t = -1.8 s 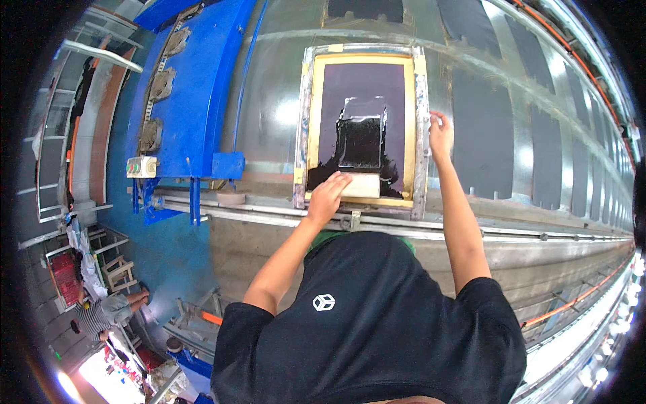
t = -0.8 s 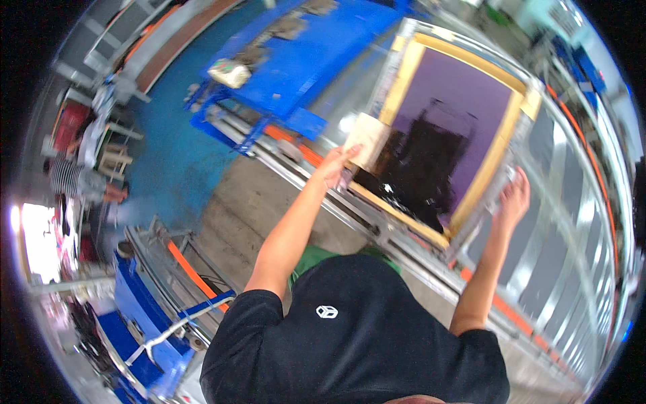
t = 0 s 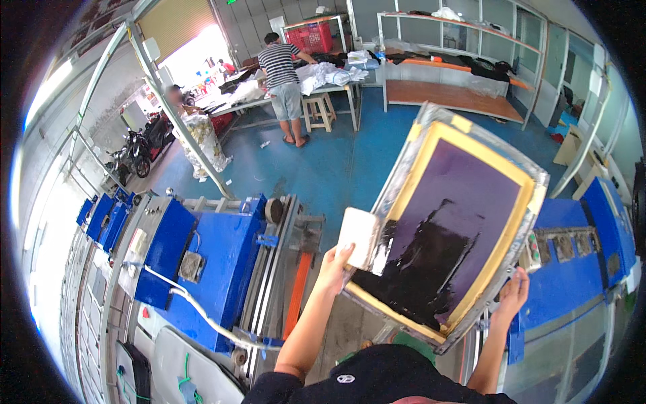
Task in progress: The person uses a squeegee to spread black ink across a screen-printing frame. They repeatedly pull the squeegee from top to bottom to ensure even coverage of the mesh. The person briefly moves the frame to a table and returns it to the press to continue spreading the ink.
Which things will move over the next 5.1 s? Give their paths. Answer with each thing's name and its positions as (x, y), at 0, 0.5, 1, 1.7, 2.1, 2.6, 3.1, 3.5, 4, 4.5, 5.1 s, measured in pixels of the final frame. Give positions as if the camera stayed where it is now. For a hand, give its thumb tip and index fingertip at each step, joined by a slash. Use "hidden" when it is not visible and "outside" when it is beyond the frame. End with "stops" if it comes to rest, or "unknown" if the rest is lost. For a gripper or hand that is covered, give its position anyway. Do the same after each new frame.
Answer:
screen-printing frame with purple mesh: (446, 230) (383, 166) (387, 142) (441, 116) (476, 111) (525, 124) (566, 157) (591, 172) (620, 213) (629, 262) hidden
wooden squeegee: (361, 240) (326, 198) (348, 169) (406, 120) (439, 111) (495, 115) (547, 137) (572, 150) (608, 190) (625, 239) hidden
left hand: (350, 245)/(356, 243) (321, 202)/(326, 205) (344, 168)/(349, 174) (401, 116)/(400, 126) (437, 109)/(439, 116) (492, 112)/(494, 119) (545, 132)/(545, 139) (571, 146)/(571, 153) (608, 183)/(607, 190) (626, 233)/(623, 241) unknown
right hand: (517, 273)/(516, 270) (441, 175)/(440, 173) (426, 141)/(431, 134) (470, 130)/(469, 130) (499, 121)/(499, 122) (541, 134)/(542, 137) (571, 175)/(571, 176) (595, 194)/(596, 195) (615, 233)/(616, 236) (625, 272)/(625, 274) unknown

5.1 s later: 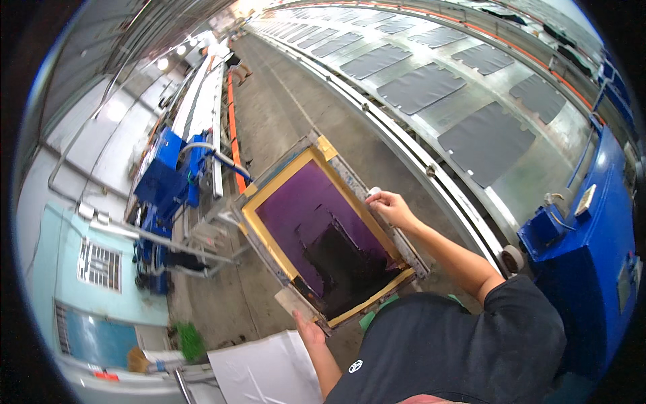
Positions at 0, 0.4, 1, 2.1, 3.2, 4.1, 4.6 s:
screen-printing frame with purple mesh: (325, 232) (362, 128) (424, 90) (417, 103) (416, 99) (411, 91) (411, 91)
wooden squeegee: (297, 304) (307, 161) (396, 88) (387, 91) (394, 113) (416, 99) (409, 101)
left hand: (292, 314)/(295, 307) (297, 165)/(302, 167) (388, 84)/(391, 91) (374, 94)/(386, 90) (387, 112)/(396, 112) (408, 96)/(416, 94) (400, 98)/(409, 96)
right hand: (371, 204)/(366, 202) (419, 129)/(416, 127) (474, 118)/(484, 116) (449, 124)/(460, 124) (449, 119)/(458, 119) (421, 106)/(425, 101) (414, 107)/(417, 102)

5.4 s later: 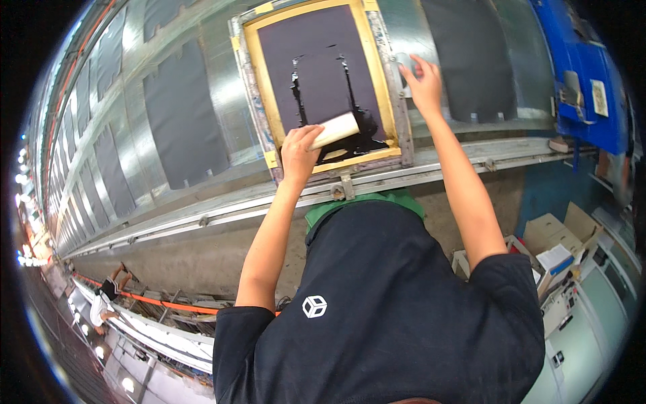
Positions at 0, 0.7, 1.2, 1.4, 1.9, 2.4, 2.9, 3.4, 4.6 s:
screen-printing frame with purple mesh: (321, 86) (389, 67) (471, 72) (464, 73) (476, 74) (476, 74) (476, 74) (476, 74) (322, 86)
wooden squeegee: (331, 131) (403, 140) (454, 117) (451, 111) (460, 79) (475, 108) (469, 70) (465, 83) (328, 114)
left hand: (316, 145)/(321, 128) (380, 157)/(397, 137) (453, 127)/(446, 119) (452, 125)/(440, 115) (456, 87)/(446, 79) (456, 113)/(468, 101) (450, 73)/(460, 63) (453, 88)/(460, 76) (308, 129)/(315, 111)
right hand: (401, 66)/(412, 55) (439, 26)/(432, 23) (512, 58)/(508, 55) (508, 57)/(503, 54) (506, 57)/(508, 48) (488, 120)/(486, 103) (484, 79)/(480, 64) (511, 71)/(515, 65) (397, 54)/(396, 52)

